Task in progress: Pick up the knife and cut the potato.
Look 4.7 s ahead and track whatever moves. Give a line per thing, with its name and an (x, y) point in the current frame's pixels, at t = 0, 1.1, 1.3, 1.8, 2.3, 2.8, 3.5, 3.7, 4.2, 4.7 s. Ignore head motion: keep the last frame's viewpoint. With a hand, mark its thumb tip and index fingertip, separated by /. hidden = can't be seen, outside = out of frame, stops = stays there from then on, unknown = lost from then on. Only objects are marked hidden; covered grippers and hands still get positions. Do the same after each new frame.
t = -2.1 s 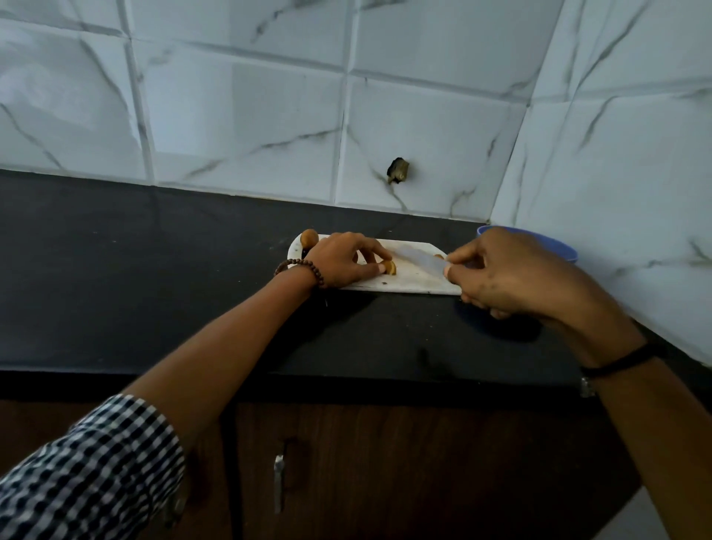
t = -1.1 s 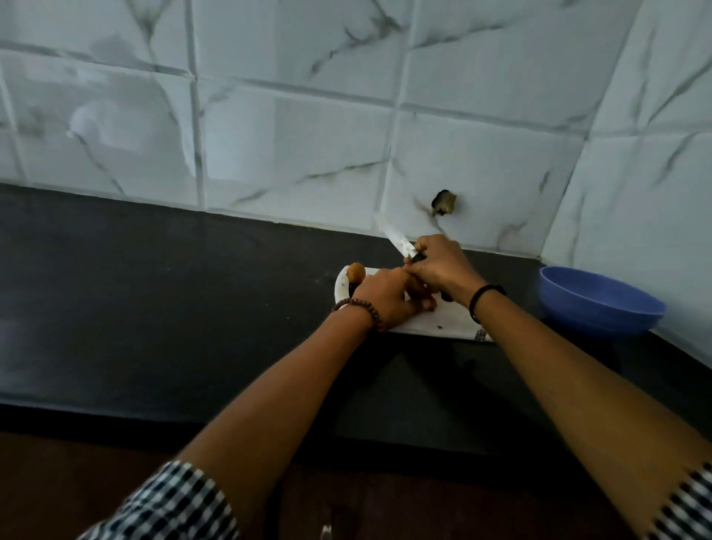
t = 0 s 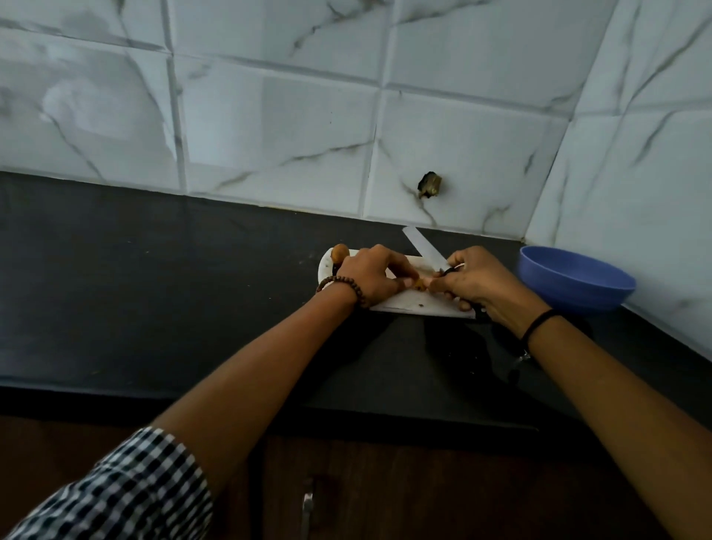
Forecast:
kitchen knife with black handle: (437, 262) (436, 282) (426, 281) (446, 304) (484, 285) (436, 264) (442, 261) (439, 259) (450, 261) (453, 296)
cut potato piece: (419, 284) (423, 285) (422, 283) (422, 286) (425, 288) (424, 286) (430, 286) stops
left hand: (412, 280)/(416, 277) (422, 274)/(415, 275) (420, 274)/(416, 276) (421, 275)/(414, 275) (413, 276)/(415, 280) (418, 278)/(420, 275) (425, 282)/(420, 277) stops
right hand: (425, 288)/(435, 279) (434, 290)/(438, 282) (427, 291)/(434, 283) (449, 315)/(455, 314) (474, 304)/(478, 288) (423, 292)/(433, 278) (430, 292)/(439, 273) (429, 291)/(437, 272) (437, 284)/(445, 272) (451, 298)/(450, 283)

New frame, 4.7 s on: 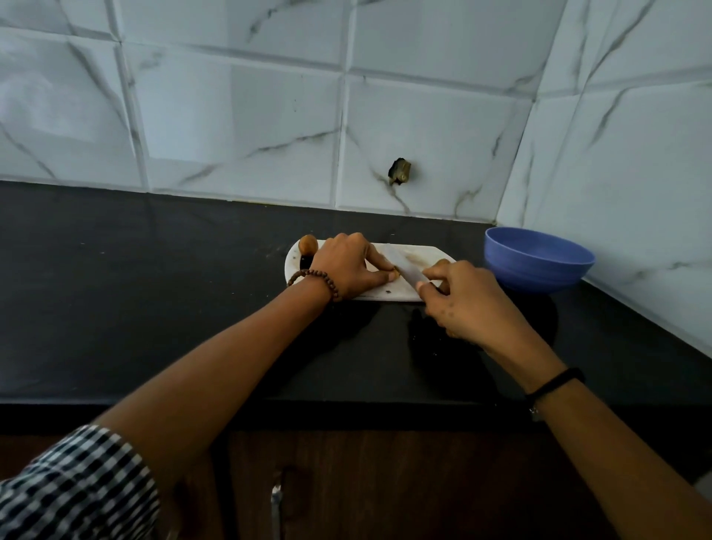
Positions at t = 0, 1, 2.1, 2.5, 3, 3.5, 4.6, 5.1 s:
kitchen knife with black handle: (418, 281) (405, 280) (407, 293) (450, 289) (440, 280) (399, 249) (409, 243) (413, 241)
cut potato piece: (394, 274) (393, 274) (395, 274) (449, 272) hidden hidden hidden hidden
cut potato piece: hidden hidden hidden hidden hidden (345, 248) (376, 260) (371, 275)
left hand: (395, 271)/(391, 266) (393, 269)/(390, 265) (363, 252)/(374, 250) (365, 254)/(374, 253) (342, 239)/(353, 237) (312, 229)/(316, 225) (378, 258)/(377, 252) (369, 267)/(382, 257)
right hand: (416, 282)/(415, 268) (407, 290)/(412, 289) (414, 297)/(404, 285) (450, 295)/(447, 270) (438, 286)/(439, 266) (398, 258)/(401, 262) (406, 248)/(410, 249) (410, 249)/(415, 247)

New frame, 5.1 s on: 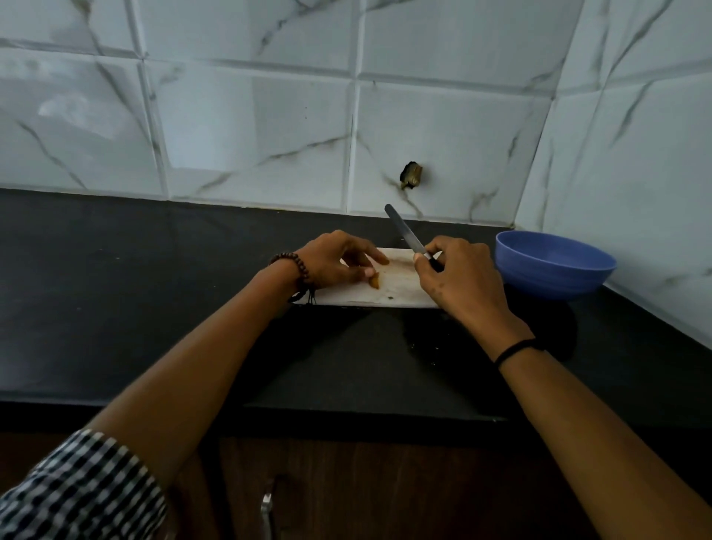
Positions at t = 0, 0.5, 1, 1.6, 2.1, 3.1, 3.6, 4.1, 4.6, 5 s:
kitchen knife with black handle: (417, 246) (416, 251) (407, 254) (405, 275) (408, 280) (439, 294) (407, 281) (403, 291) (444, 291) (436, 285)
cut potato piece: (374, 281) (381, 278) (382, 276) (383, 276) (387, 277) (386, 277) (386, 278) (383, 275) (388, 277) (389, 276)
left hand: (372, 273)/(386, 263) (384, 266)/(380, 269) (389, 275)/(378, 274) (390, 275)/(382, 274) (390, 274)/(388, 268) (390, 274)/(382, 270) (386, 273)/(382, 268) (384, 272)/(382, 268) stops
right hand: (413, 254)/(419, 252) (412, 257)/(417, 253) (408, 261)/(411, 263) (408, 278)/(404, 273) (410, 278)/(404, 284) (443, 295)/(437, 288) (409, 282)/(410, 295) (403, 298)/(413, 301) (448, 292)/(444, 275) (438, 290)/(437, 266)

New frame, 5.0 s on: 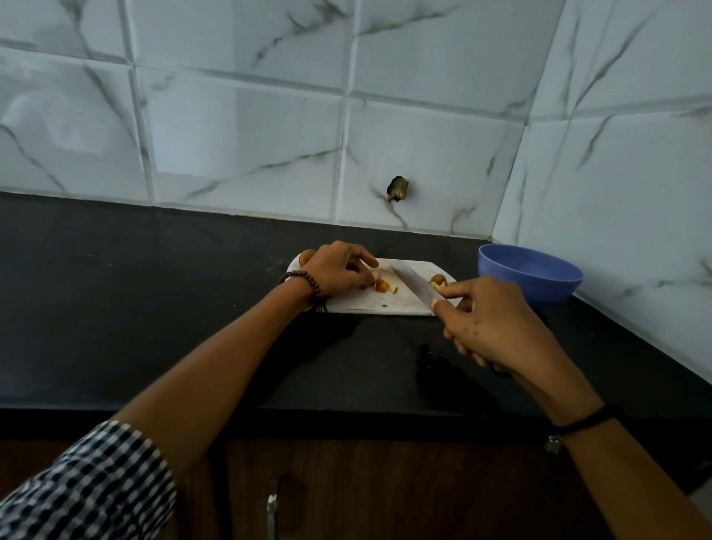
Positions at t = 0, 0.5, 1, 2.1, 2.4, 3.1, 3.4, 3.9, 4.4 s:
kitchen knife with black handle: (428, 294) (426, 290) (426, 301) (415, 270) (411, 272) (409, 282) (407, 283) (392, 273) (388, 276)
small brown potato: (306, 257) (306, 257) hidden (370, 275) (372, 276) (382, 276) stops
left hand: (375, 277)/(376, 268) (378, 275)/(386, 259) (307, 247)/(322, 244) (363, 288)/(376, 266) (371, 285)/(370, 268) (383, 285)/(379, 271) (385, 283)/(381, 272) (382, 282)/(379, 271) (379, 283)/(377, 272)
right hand: (431, 299)/(429, 276) (426, 297)/(426, 286) (431, 305)/(432, 306) (419, 279)/(420, 283) (415, 282)/(417, 280) (412, 290)/(411, 297) (411, 290)/(410, 271) (391, 292)/(401, 285) (393, 288)/(400, 293)

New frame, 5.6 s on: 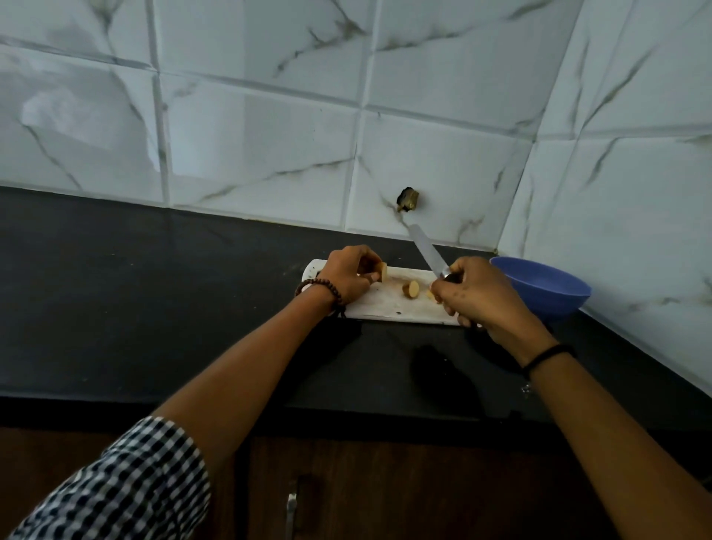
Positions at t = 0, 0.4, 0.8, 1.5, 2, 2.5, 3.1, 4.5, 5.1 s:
kitchen knife with black handle: (438, 265) (414, 261) (414, 235) (352, 237) (369, 233) (408, 269) (418, 291) (455, 306) (433, 279)
small brown potato: (379, 272) (381, 272) hidden hidden (388, 286) (393, 287) (394, 289) (397, 291) (400, 291)
potato half: (412, 289) (403, 293) (400, 261) (347, 253) hidden hidden hidden hidden hidden
brown potato chunk: hidden hidden hidden hidden hidden hidden hidden (386, 279) (350, 265)
left hand: (378, 276)/(378, 262) (387, 271)/(377, 268) (394, 282)/(389, 280) (398, 283)/(391, 279) (399, 291)/(382, 285) (399, 294)/(393, 286) (398, 293)/(395, 284) (387, 286)/(387, 278) (335, 259)/(332, 256)
right hand: (430, 284)/(438, 282) (397, 298)/(414, 281) (395, 262)/(414, 253) (341, 258)/(347, 253) (353, 251)/(366, 251) (408, 279)/(408, 284) (415, 299)/(417, 289) (456, 315)/(455, 282) (434, 289)/(440, 267)

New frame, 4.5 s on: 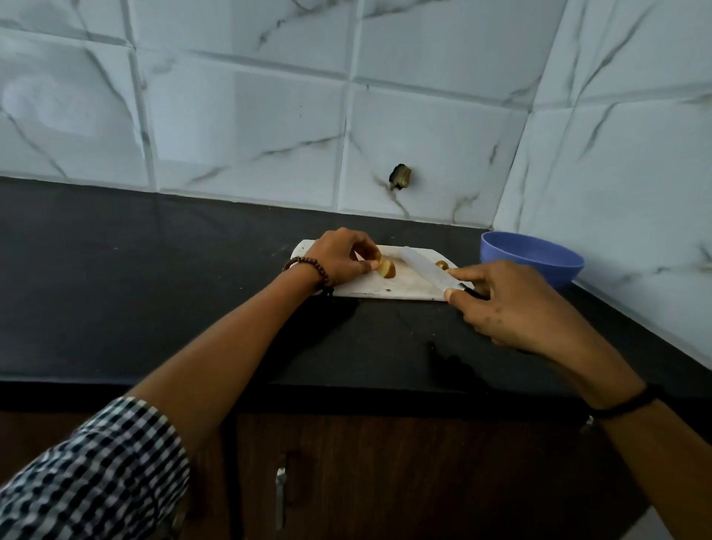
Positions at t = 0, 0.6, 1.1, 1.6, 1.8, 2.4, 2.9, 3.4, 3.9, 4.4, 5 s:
kitchen knife with black handle: (444, 281) (422, 255) (425, 262) (428, 262) (428, 261) (429, 263) (404, 266) (396, 261) (406, 290) (432, 279) (412, 273)
brown potato chunk: (376, 257) (340, 244) hidden hidden hidden hidden hidden hidden hidden hidden hidden
left hand: (376, 264)/(377, 256) (324, 238)/(321, 236) (354, 235)/(353, 222) (388, 268)/(385, 261) (389, 268)/(382, 258) (386, 270)/(386, 266) (391, 273)/(388, 263) (388, 273)/(384, 264) (385, 273)/(381, 265) (386, 268)/(387, 260) (380, 271)/(382, 265)
right hand: (443, 290)/(444, 257) (423, 265)/(429, 242) (424, 268)/(428, 250) (428, 271)/(430, 253) (428, 271)/(431, 252) (427, 271)/(432, 253) (406, 273)/(405, 253) (396, 274)/(405, 272) (407, 307)/(414, 297) (433, 283)/(430, 262) (411, 280)/(405, 266)

